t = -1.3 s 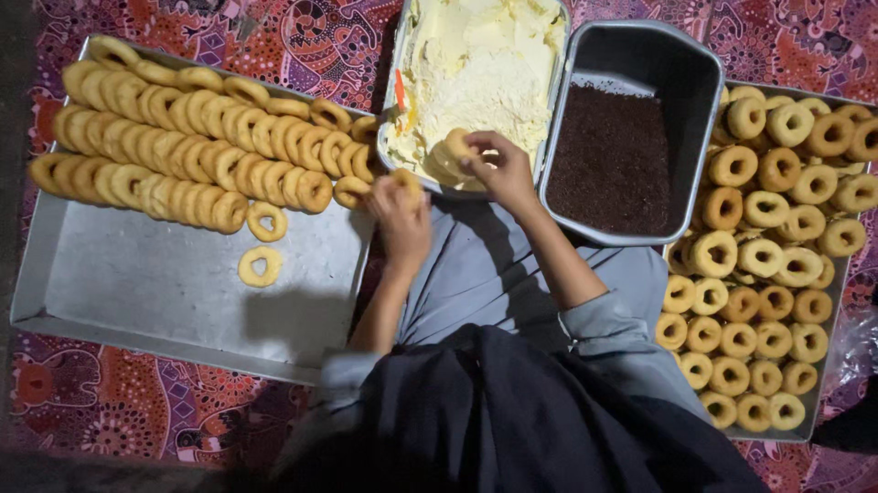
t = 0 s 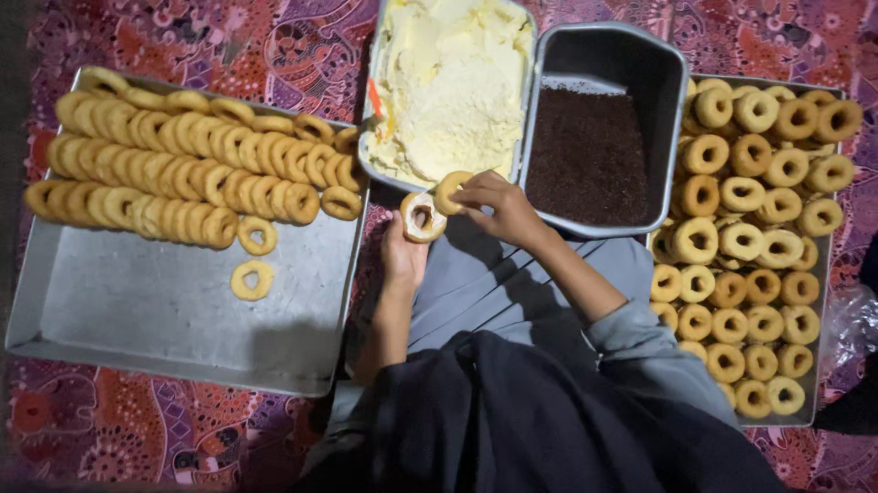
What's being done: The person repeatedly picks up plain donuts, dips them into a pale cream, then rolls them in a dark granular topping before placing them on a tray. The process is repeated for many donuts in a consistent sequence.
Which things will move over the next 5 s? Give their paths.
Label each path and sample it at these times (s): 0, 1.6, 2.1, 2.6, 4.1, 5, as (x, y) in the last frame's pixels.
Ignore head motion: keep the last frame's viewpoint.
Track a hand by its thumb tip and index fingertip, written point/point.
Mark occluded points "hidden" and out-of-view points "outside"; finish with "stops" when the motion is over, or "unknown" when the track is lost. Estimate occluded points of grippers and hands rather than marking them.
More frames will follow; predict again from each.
golden ring donut: (423, 218) (681, 203) hidden hidden hidden hidden
golden ring donut: (454, 192) (695, 194) (819, 259) (821, 249) stops
pale ring donut: (251, 279) (251, 279) (251, 279) (242, 258) (414, 162) (411, 161)
golden ring donut: (257, 236) (257, 236) (257, 236) (257, 236) (393, 210) (397, 203)
left hand: (395, 212)/(419, 197) (588, 181)/(582, 162) (281, 283)/(272, 281) (228, 247)/(215, 259) (358, 200)/(391, 190) (372, 206)/(393, 187)
right hand: (455, 218)/(448, 201) (714, 213)/(710, 207) (842, 248)/(823, 250) (656, 186)/(661, 180) (424, 185)/(417, 165) (423, 191)/(415, 176)

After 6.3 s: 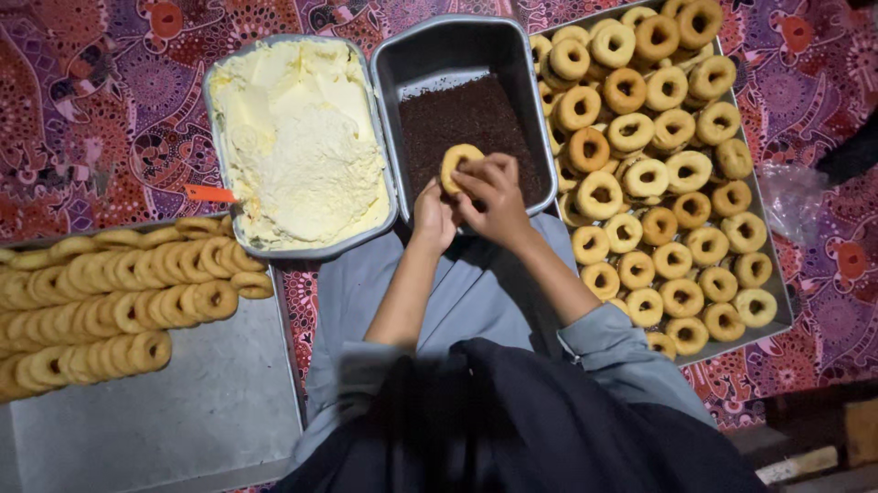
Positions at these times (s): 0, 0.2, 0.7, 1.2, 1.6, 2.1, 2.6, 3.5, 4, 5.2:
pale ring donut: (462, 166) (470, 160) (622, 227) (609, 238) stops
golden ring donut: (454, 185) (460, 175) (616, 239) hidden hidden hidden hidden hidden hidden hidden
golden ring donut: (251, 283) (251, 283) (251, 283) (248, 285) (246, 302) (352, 258) (288, 247) (329, 247) (474, 170) (667, 220)
golden ring donut: hidden hidden hidden hidden (234, 311) (321, 307) (306, 273) (323, 257) (438, 186) (660, 230)
left hand: (443, 180)/(453, 168) (447, 174)/(462, 163) (292, 290)/(294, 279) (254, 284)/(222, 290) (249, 311)/(230, 306) (299, 316)/(300, 297) (271, 277)/(297, 257) (295, 264)/(315, 240) (439, 199)/(432, 186) (268, 309)/(262, 302)
right hand: (472, 192)/(470, 172) (485, 163)/(494, 143) (633, 226)/(632, 231) (598, 218)/(629, 212) (479, 252)/(492, 231) (356, 278)/(356, 249) (300, 263)/(292, 249) (343, 271)/(326, 260) (489, 169)/(487, 163) (668, 210)/(675, 229)

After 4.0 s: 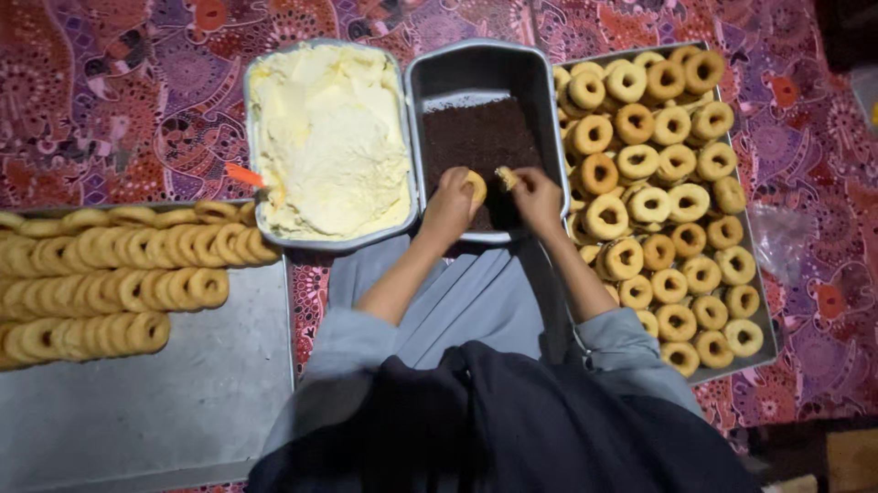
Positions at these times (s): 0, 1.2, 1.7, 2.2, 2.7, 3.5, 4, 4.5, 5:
golden ring donut: (508, 178) (679, 246) (670, 241) stops
golden ring donut: (473, 188) (671, 255) hidden hidden hidden hidden hidden hidden hidden
golden ring donut: hidden hidden (256, 240) (343, 259) (302, 263) (326, 248) (495, 196) (518, 163) (694, 198)
golden ring donut: hidden hidden (237, 234) (354, 275) (329, 273) (331, 258) (450, 203) (489, 189) (669, 212)
left hand: (473, 200)/(468, 187) (293, 288)/(287, 281) (275, 243)/(245, 251) (317, 273)/(340, 257) (296, 266)/(323, 245) (301, 262)/(327, 240) (449, 214)/(445, 214) (481, 182)/(493, 177) (488, 186)/(477, 168)
right hand: (522, 179)/(520, 173) (681, 236)/(685, 256) (576, 216)/(599, 204) (368, 273)/(365, 251) (337, 252)/(322, 236) (354, 261)/(340, 245) (499, 201)/(501, 192) (518, 183)/(523, 165) (697, 204)/(682, 200)

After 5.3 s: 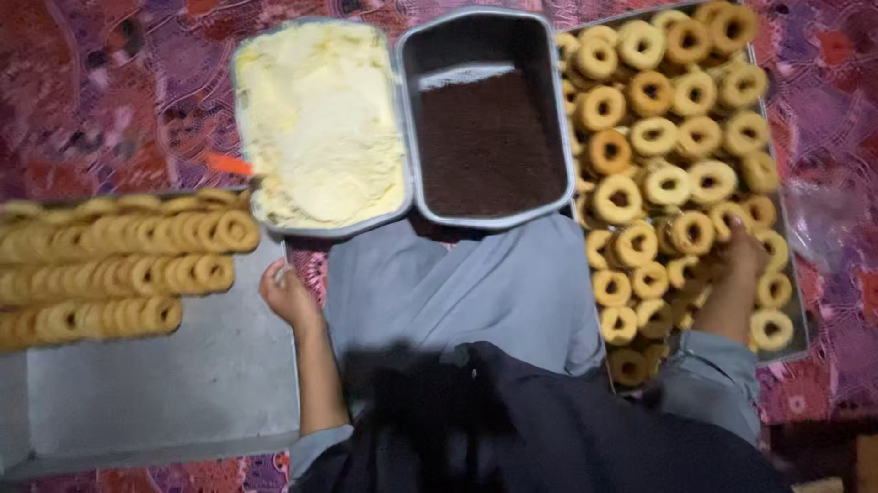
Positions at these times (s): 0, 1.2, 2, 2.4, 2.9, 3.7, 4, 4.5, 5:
golden ring donut: hidden (303, 266) (325, 209) (316, 232) (371, 219) (486, 150) (551, 163) (775, 218) hidden
golden ring donut: hidden (282, 259) (322, 244) (323, 251) (370, 236) (474, 170) (531, 169) hidden hidden
left hand: (287, 267)/(283, 260) (293, 274)/(283, 267) (289, 250)/(313, 233) (294, 246)/(317, 223) (348, 228)/(366, 210) (459, 167)/(473, 157) (481, 173)/(476, 161) (258, 286)/(251, 281) (237, 248)/(218, 252)
right hand: (742, 202)/(735, 220) (311, 317)/(290, 302) (322, 233)/(310, 222) (325, 243)/(309, 234) (380, 237)/(373, 223) (499, 170)/(503, 147) (571, 175)/(569, 164) (801, 204)/(784, 196) unknown

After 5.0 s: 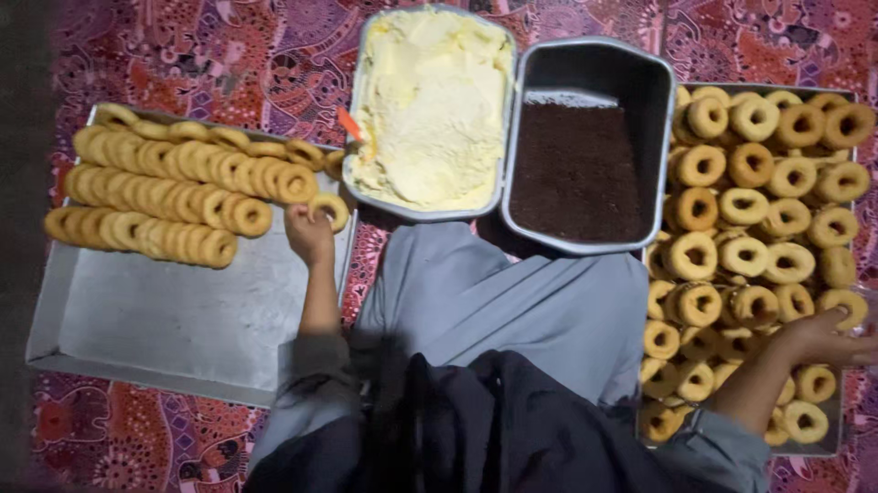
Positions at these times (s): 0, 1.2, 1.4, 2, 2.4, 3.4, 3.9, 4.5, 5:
pale ring donut: (327, 212) (393, 244) (386, 230) (394, 201) (396, 200) (537, 187) (566, 191) (686, 297) hidden
golden ring donut: hidden (427, 179) (398, 199) (397, 179) (398, 178) (590, 202) (597, 179) (691, 290) (683, 333)
left hand: (320, 208)/(302, 206) (362, 228)/(385, 225) (362, 227)/(383, 214) (366, 190)/(389, 172) (375, 190)/(395, 172) (530, 194)/(531, 185) (551, 184)/(564, 179) (566, 193)/(560, 165) (500, 216)/(496, 196)

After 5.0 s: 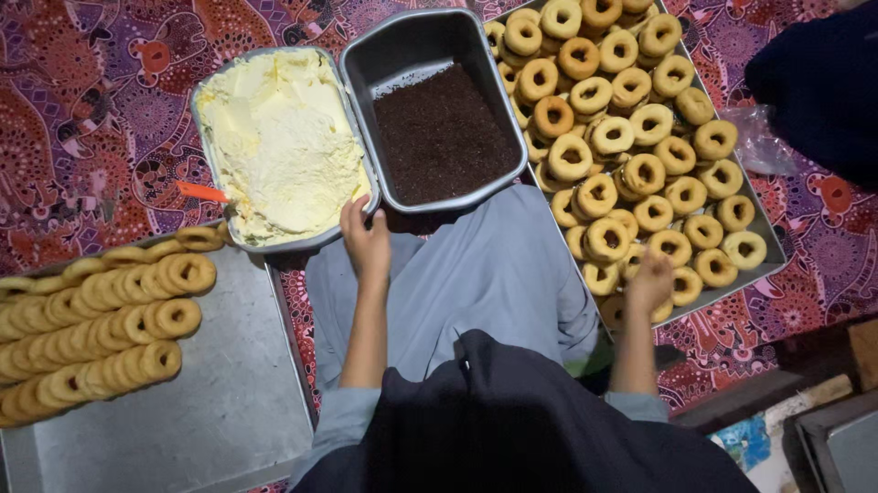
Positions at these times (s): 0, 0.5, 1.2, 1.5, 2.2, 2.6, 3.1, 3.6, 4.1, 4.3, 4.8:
orange-handled spatula: (206, 193) (206, 193) (206, 193) (206, 193) (275, 108) (273, 46) (299, 94) (296, 142) (331, 189) (321, 198) (315, 211)
metal tray of stacked donuts: (621, 148) (628, 154) (576, 98) stops
left hand: (379, 214)/(366, 199) (327, 292)/(317, 284) (335, 276)/(287, 270) (328, 274)/(279, 264) (324, 276)/(284, 265) (321, 273)/(288, 264) stops
right hand: (649, 254)/(651, 259) (722, 294)/(713, 300) (533, 145)/(578, 127) (207, 234)/(183, 222) (311, 91)/(290, 83) (301, 42)/(296, 36) (331, 83)/(316, 81) (333, 130)/(319, 128) (371, 193)/(337, 190) (361, 203)/(329, 190) (358, 223)/(330, 211)

